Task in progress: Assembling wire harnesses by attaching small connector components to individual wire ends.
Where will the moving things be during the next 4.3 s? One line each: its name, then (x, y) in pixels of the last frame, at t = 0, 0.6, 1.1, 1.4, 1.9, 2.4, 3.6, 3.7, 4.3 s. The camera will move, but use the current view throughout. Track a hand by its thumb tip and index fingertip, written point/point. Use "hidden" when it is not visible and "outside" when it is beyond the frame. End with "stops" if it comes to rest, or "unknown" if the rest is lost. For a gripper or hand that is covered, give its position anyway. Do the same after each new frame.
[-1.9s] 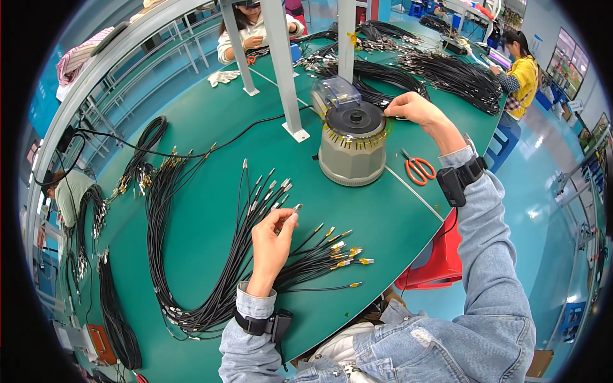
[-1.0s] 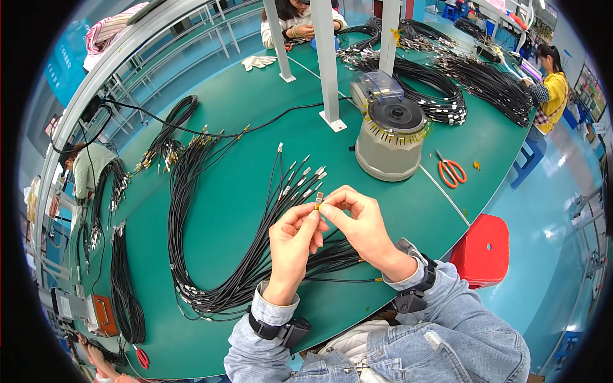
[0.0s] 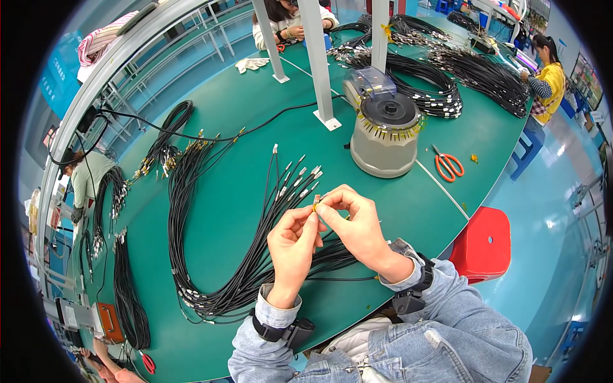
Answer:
black cable with metal connector: (317, 200) (315, 206) (311, 205) (312, 207) (318, 210) (320, 210) (319, 209) (318, 209) (323, 211)
left hand: (315, 216)/(318, 210) (306, 211)/(312, 221) (300, 209)/(310, 218) (300, 210)/(311, 221) (304, 211)/(316, 225) (315, 214)/(317, 219) (313, 222)/(311, 218) (314, 222)/(311, 218) (317, 227)/(315, 227)
right hand: (321, 209)/(322, 210) (323, 219)/(323, 217) (323, 213)/(321, 211) (320, 217)/(320, 218) (325, 217)/(321, 220) (328, 217)/(322, 221) stops

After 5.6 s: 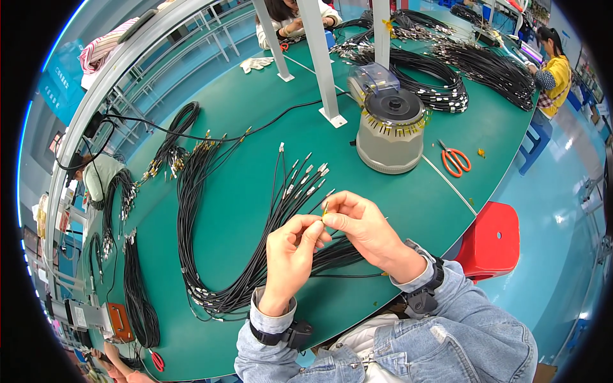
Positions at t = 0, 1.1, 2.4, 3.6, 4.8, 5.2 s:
black cable with metal connector: hidden hidden (339, 204) (342, 207) (315, 208) (320, 207)
small yellow tape strip: hidden hidden (348, 215) (339, 214) (335, 220) (335, 216)
left hand: (318, 223)/(323, 225) (331, 224)/(328, 214) (331, 215)/(333, 210) (335, 221)/(333, 214) (325, 219)/(324, 219) (327, 219)/(327, 215)
right hand: (331, 211)/(326, 212) (437, 102)/(434, 104) (353, 222)/(354, 223) (345, 221)/(343, 222) (347, 221)/(340, 214) (340, 224)/(339, 220)

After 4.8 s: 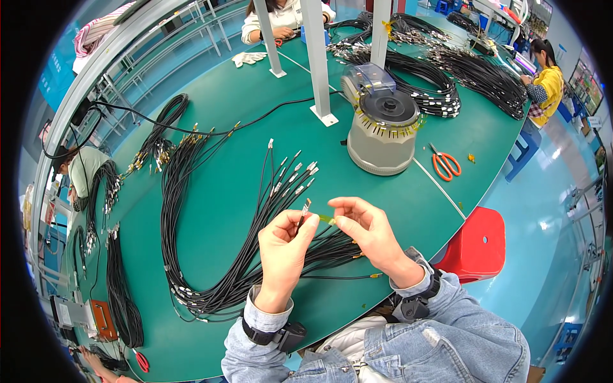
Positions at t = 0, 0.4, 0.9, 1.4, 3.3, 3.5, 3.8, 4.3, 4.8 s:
black cable with metal connector: (306, 207) (312, 207) (322, 205) (329, 206) (328, 207) (327, 207) (328, 207) (324, 205) (323, 206)
left hand: (316, 219)/(315, 219) (319, 219)/(318, 215) (319, 219)/(319, 205) (319, 222)/(320, 205) unknown

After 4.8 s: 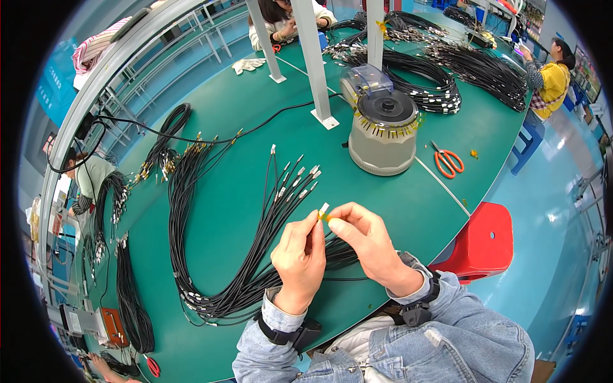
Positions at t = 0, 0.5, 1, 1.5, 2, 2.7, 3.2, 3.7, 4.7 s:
black cable with metal connector: (324, 209) (327, 214) (330, 212) (326, 213) (324, 211) (335, 214) hidden hidden hidden
small yellow tape strip: hidden hidden hidden hidden hidden hidden (416, 112) (419, 101) (328, 187)
left hand: (318, 223)/(315, 212) (320, 225)/(319, 221) (324, 228)/(324, 222) (320, 228)/(318, 227) (316, 225)/(322, 229) (330, 225)/(334, 232) (330, 230)/(327, 224) (286, 220)/(281, 216) (303, 196)/(299, 190)
right hand: (335, 220)/(329, 221) (329, 224)/(326, 227) (333, 222)/(330, 225) (329, 223)/(327, 225) (330, 221)/(326, 221) (341, 213)/(332, 206) (420, 108)/(420, 111) (424, 102)/(421, 106) (332, 185)/(332, 190)

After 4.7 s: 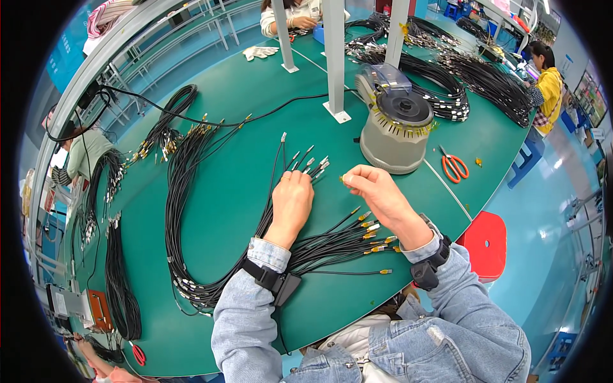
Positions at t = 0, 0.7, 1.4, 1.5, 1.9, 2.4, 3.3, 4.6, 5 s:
black cable with metal connector: hidden (310, 178) (321, 181) (320, 182) (322, 183) (320, 188) (318, 188) (324, 188) (319, 186)
small yellow tape strip: (342, 179) (321, 190) (318, 190) (318, 190) (320, 192) (320, 197) (318, 196) (321, 196) (323, 204)
right hand: (346, 178)/(345, 183) (327, 194)/(330, 194) (325, 195)/(330, 195) (325, 195)/(330, 196) (326, 196)/(331, 196) (326, 198)/(332, 199) (327, 201)/(325, 203) (329, 205)/(332, 205) (331, 209)/(336, 207)

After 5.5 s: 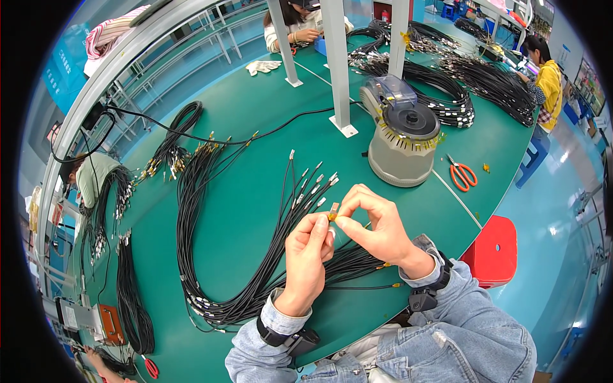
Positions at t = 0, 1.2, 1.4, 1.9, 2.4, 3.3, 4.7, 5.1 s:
left hand: (320, 218)/(332, 216) (320, 218)/(331, 231) (320, 218)/(331, 231) (318, 218)/(331, 233) (328, 218)/(336, 229) (329, 224)/(333, 231) (324, 221)/(337, 242) (332, 223)/(343, 238)

